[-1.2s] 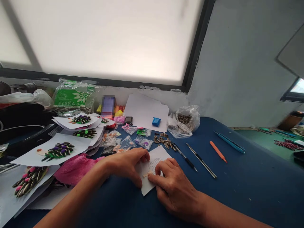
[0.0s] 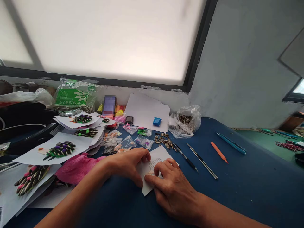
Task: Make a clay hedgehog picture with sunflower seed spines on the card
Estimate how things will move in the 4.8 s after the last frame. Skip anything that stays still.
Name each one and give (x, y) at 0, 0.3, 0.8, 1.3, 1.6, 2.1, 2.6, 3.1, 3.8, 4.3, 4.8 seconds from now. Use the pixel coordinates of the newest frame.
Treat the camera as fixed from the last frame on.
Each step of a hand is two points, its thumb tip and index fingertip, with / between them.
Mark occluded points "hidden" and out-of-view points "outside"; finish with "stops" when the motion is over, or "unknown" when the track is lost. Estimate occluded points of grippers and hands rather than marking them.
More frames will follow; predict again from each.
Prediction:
left hand: (140, 186)/(149, 163) (140, 186)/(149, 163) (143, 186)/(149, 163) (142, 187)/(149, 163) (143, 185)/(149, 162) (144, 187)/(149, 163) (143, 187)/(149, 163) (143, 186)/(149, 163) (143, 183)/(149, 163) (143, 154)/(142, 155) (144, 155)/(144, 158)
right hand: (156, 186)/(147, 184) (155, 186)/(148, 183) (160, 180)/(153, 179) (158, 182)/(150, 183) (156, 184)/(148, 181) (159, 179)/(153, 178) (159, 179)/(152, 177) (156, 179)/(151, 176) (161, 172)/(155, 171) (162, 174)/(156, 176) (157, 184)/(151, 181)

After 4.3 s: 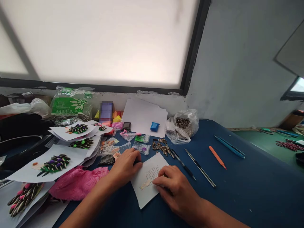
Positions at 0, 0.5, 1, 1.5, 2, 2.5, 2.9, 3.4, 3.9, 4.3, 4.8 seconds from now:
white card with hedgehog drawing: (151, 177) (152, 175) (152, 181) (155, 186) stops
small clear bag of peach clay: (122, 151) (122, 151) (122, 151) (129, 150) (147, 168) (144, 165) (145, 166) (147, 168) (146, 169) (138, 160) (132, 158)
left hand: (140, 163)/(139, 164) (140, 164)/(140, 166) (145, 158)/(147, 163) (132, 147)/(134, 144) (155, 167)/(154, 166) (153, 163)/(151, 164) (153, 165)/(152, 167) (155, 167)/(153, 167) (156, 168)/(153, 167) (142, 158)/(144, 155) (139, 156)/(142, 160)
right hand: (158, 184)/(153, 186) (153, 195)/(147, 192) (160, 185)/(159, 195) (160, 180)/(160, 188) (157, 165)/(157, 169) (154, 167)/(152, 165) (154, 168)/(155, 167) (157, 166)/(158, 171) (156, 172)/(152, 172) (157, 174)/(156, 177) (152, 184)/(151, 187)

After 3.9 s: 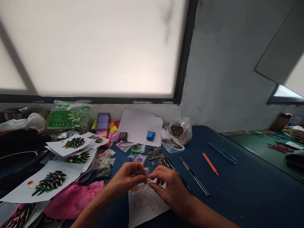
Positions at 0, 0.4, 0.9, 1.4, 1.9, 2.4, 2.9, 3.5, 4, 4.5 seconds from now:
small clear bag of peach clay: (141, 181) (133, 171) (127, 170) (122, 168) (122, 168) (122, 168) (122, 168) (122, 168) (126, 169) (128, 168)
left hand: (150, 180)/(147, 179) (137, 170)/(139, 166) (134, 168)/(137, 171) (137, 183)/(141, 183) (136, 183)/(140, 184) (137, 182)/(141, 186) (137, 182)/(141, 186) (136, 186)/(141, 186) (138, 168)/(140, 172) (127, 166)/(131, 161)
right hand: (150, 183)/(146, 184) (152, 185)/(151, 188) (148, 196)/(146, 199) (147, 199)/(149, 204) (147, 199)/(149, 205) (148, 208)/(148, 212) (148, 209)/(148, 217) (147, 210)/(145, 215) (151, 181)/(146, 184) (150, 181)/(146, 174)

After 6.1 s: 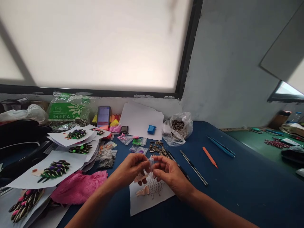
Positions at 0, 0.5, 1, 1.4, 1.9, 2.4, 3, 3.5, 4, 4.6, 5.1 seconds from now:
small clear bag of peach clay: (144, 170) (146, 169) (146, 170) (145, 166) (142, 169) (129, 163) (113, 164) stops
left hand: (155, 161)/(149, 170) (155, 161)/(149, 171) (157, 162)/(150, 172) (154, 160)/(147, 163) (155, 160)/(148, 166) (134, 160)/(133, 159) (140, 180)/(141, 179) (138, 181)/(140, 179) stops
right hand: (151, 169)/(150, 159) (154, 168)/(157, 161) (152, 172)/(152, 170) (152, 173)/(143, 164) (149, 168)/(144, 165) (151, 173)/(154, 181) (153, 189)/(147, 192) (151, 194)/(146, 194) (151, 193)/(143, 191) (153, 190)/(145, 190) (155, 206)/(147, 198)

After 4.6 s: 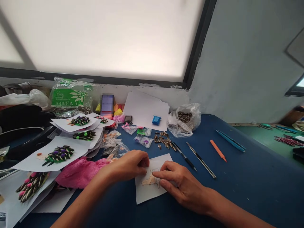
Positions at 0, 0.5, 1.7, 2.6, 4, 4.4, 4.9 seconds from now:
white card with hedgehog drawing: (153, 177) (153, 177) (153, 177) (153, 177) (155, 167) (155, 167) (155, 172)
left hand: (142, 170)/(147, 169) (142, 171)/(146, 168) (142, 170)/(146, 169) (142, 171)/(147, 168) (142, 160)/(144, 156) (144, 167)/(143, 169) (149, 173)/(158, 160)
right hand: (160, 180)/(152, 179) (162, 196)/(154, 188) (159, 196)/(151, 189) (154, 196)/(148, 185) (171, 167)/(165, 166) (167, 173)/(163, 175) (167, 175)/(162, 174)

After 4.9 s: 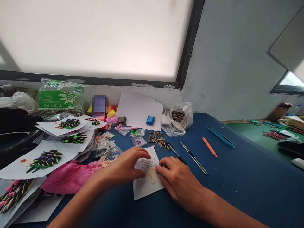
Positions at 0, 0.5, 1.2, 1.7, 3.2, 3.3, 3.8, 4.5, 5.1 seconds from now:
left hand: (142, 173)/(151, 159) (142, 179)/(153, 168) stops
right hand: (160, 173)/(155, 173) (160, 177)/(156, 179) (161, 177)/(154, 177) (159, 176)/(152, 175) (165, 178)/(150, 176) (165, 176)/(152, 174) (164, 182)/(154, 177) (165, 182)/(153, 179) (166, 183)/(154, 181)

